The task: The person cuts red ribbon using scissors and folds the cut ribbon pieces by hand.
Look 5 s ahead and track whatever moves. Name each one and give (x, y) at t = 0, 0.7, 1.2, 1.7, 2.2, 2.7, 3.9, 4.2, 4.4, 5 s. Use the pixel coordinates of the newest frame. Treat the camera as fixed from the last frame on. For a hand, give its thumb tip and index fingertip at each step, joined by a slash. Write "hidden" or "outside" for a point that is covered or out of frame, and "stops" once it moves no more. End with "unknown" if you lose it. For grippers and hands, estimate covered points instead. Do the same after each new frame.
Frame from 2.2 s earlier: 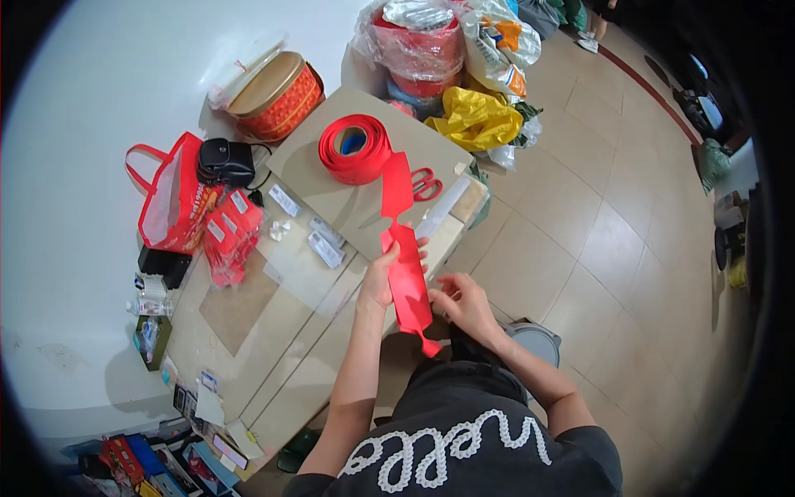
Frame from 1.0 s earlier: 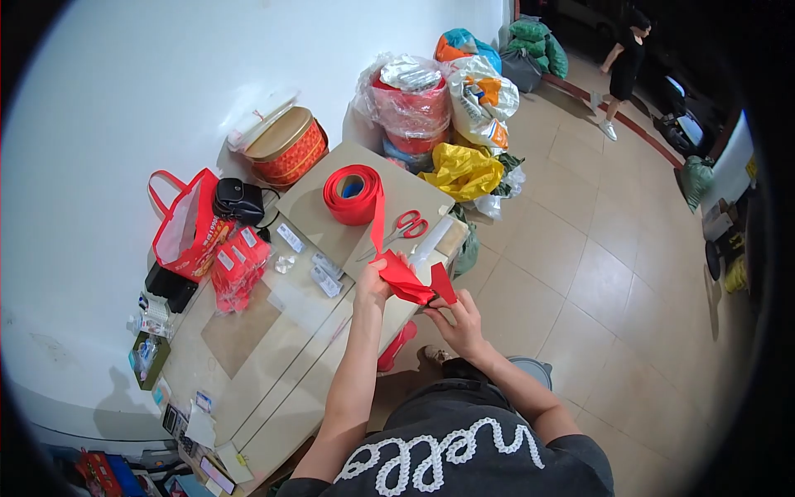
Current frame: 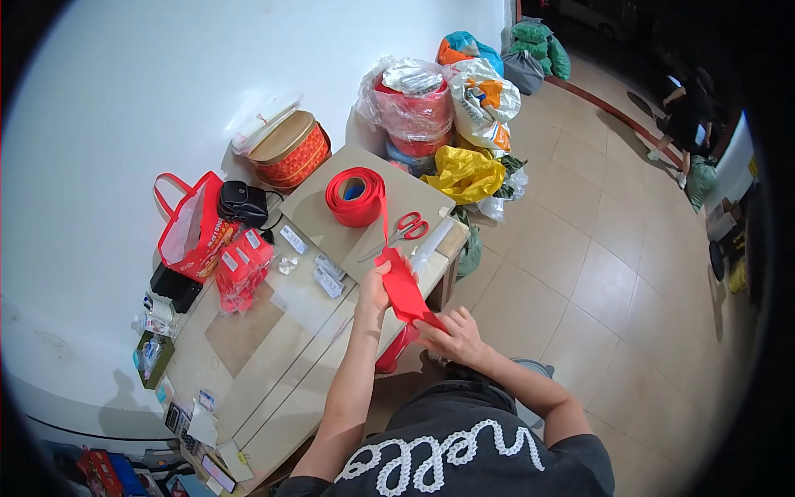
red ribbon strip: (402, 290) (382, 278) (388, 256) (383, 222) (398, 215) (404, 186) (400, 145) (401, 143) (402, 141) (406, 149)
left hand: (387, 260)/(399, 251) (382, 258)/(394, 256) (391, 247)/(402, 252) (356, 264)/(388, 266) (398, 219)/(385, 215) (400, 189)/(396, 194) (395, 150)/(390, 150) (396, 147)/(389, 147) (394, 148)/(389, 149) (398, 150)/(395, 151)
right hand: (427, 340)/(423, 327) (395, 246)/(385, 258) (390, 234)/(382, 241) (394, 207)/(387, 209) (404, 202)/(396, 207) (417, 169)/(405, 173) (411, 139)/(403, 136) (415, 137)/(401, 135) (415, 131)/(401, 130) (409, 140)/(400, 138)

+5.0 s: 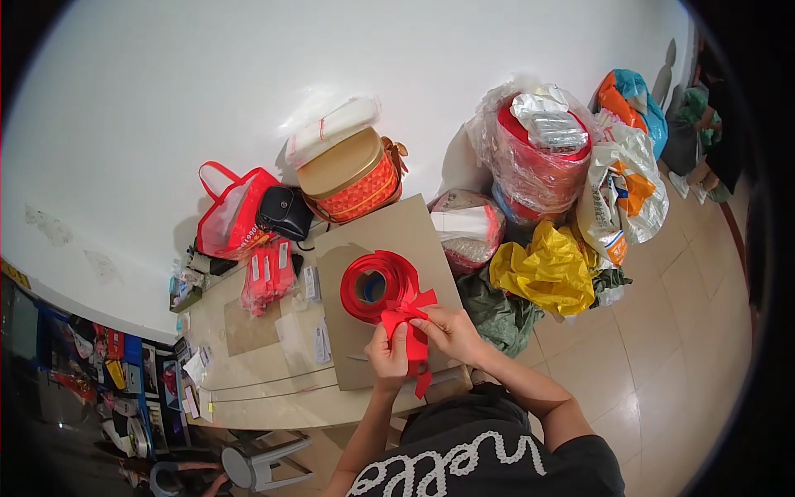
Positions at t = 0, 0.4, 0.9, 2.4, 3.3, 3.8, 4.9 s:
red ribbon strip: (409, 332) (386, 379) (387, 399) (433, 347) (436, 338) (439, 337) (448, 342)
left hand: (401, 325)/(402, 318) (379, 373)/(382, 363) (375, 411)/(374, 403) (419, 333)/(438, 320) (409, 325)/(429, 309) (421, 323)/(431, 308) (432, 322)/(445, 314)
right hand: (417, 327)/(411, 311) (466, 325)/(457, 324) (431, 368)/(430, 366) (459, 389)/(457, 388) (469, 354)/(473, 359) (473, 355)/(476, 369) (479, 364)/(475, 378)

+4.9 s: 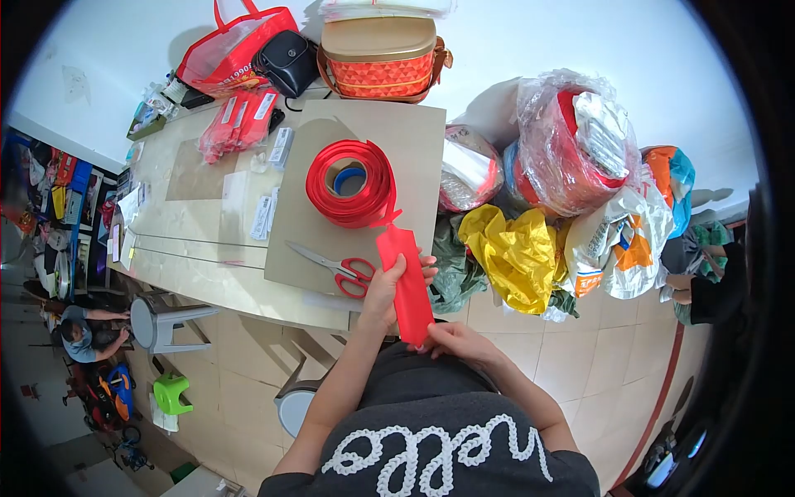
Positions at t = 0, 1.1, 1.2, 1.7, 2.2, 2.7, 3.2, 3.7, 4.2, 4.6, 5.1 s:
red ribbon strip: (406, 283) (410, 282) (413, 281) (416, 250) (323, 264) (238, 289) (219, 315) (208, 355) (233, 384) (248, 398) (250, 394)
left hand: (400, 253)/(418, 250) (411, 254)/(424, 256) (415, 251)/(428, 253) (410, 215)/(426, 206) (299, 224)/(308, 212) (238, 286)/(279, 283) (212, 306)/(221, 296) (204, 351)/(210, 340) (233, 372)/(232, 363) (256, 391)/(248, 373) (250, 383)/(246, 371)
right hand: (429, 325)/(416, 336) (407, 194)/(405, 195) (407, 190)/(406, 193) (446, 173)/(409, 195) (341, 196)/(318, 207) (233, 256)/(231, 255) (218, 297)/(217, 287) (214, 326)/(190, 315) (234, 375)/(223, 363) (255, 398)/(241, 385) (254, 395)/(240, 377)

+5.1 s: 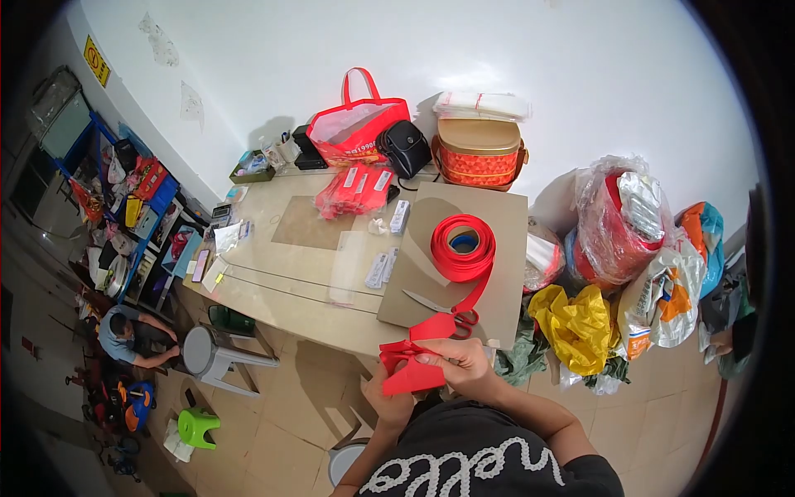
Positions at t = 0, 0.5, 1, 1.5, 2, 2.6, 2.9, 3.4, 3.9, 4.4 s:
red ribbon strip: (409, 368) (426, 347) (437, 354) (450, 356) (454, 354) (402, 314) (389, 323) (400, 341) (490, 413) (500, 427)
left hand: (405, 363)/(403, 353) (424, 361)/(413, 326) (444, 365)/(460, 348) (453, 353)/(474, 360) (460, 345)/(477, 351) (378, 294)/(384, 274) (356, 302)/(362, 276) (368, 318)/(376, 291) (497, 419)/(524, 412) (503, 431)/(531, 429)
right hand: (424, 360)/(413, 345) (440, 342)/(428, 337) (448, 329)/(438, 322) (458, 311)/(450, 306) (462, 302)/(455, 303) (489, 311)/(486, 297) (466, 338)/(458, 346) (494, 327)/(481, 345) (500, 342)/(489, 366) (495, 385)/(490, 391)

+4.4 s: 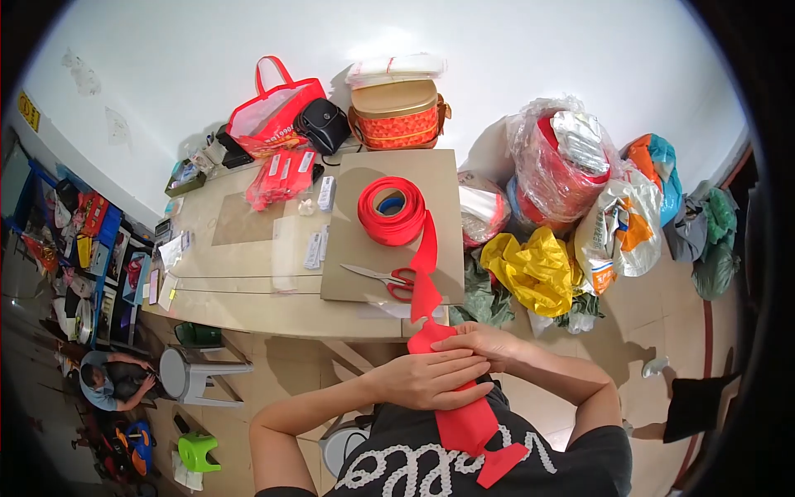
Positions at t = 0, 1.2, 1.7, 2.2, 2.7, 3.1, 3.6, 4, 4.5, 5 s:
red ribbon strip: (453, 385) (388, 400) (361, 402) (364, 362) (405, 295) (413, 279) (395, 264) (416, 239) (419, 239) (424, 239)
left hand: (458, 389)/(486, 383) (392, 387)/(410, 384) (366, 393)/(384, 389) (362, 342)/(380, 337) (388, 291)/(403, 280) (390, 265)/(406, 261) (382, 248)/(385, 240) (413, 243)/(414, 234) (428, 245)/(425, 238) (427, 245)/(427, 238)
right hand: (439, 341)/(435, 349) (412, 325)/(395, 343) (393, 286)/(386, 282) (400, 274)/(388, 271) (420, 289)/(409, 278) (427, 296)/(414, 281) (445, 278)/(432, 263) (424, 215)/(405, 197) (425, 216)/(423, 197) (426, 207)/(424, 197)

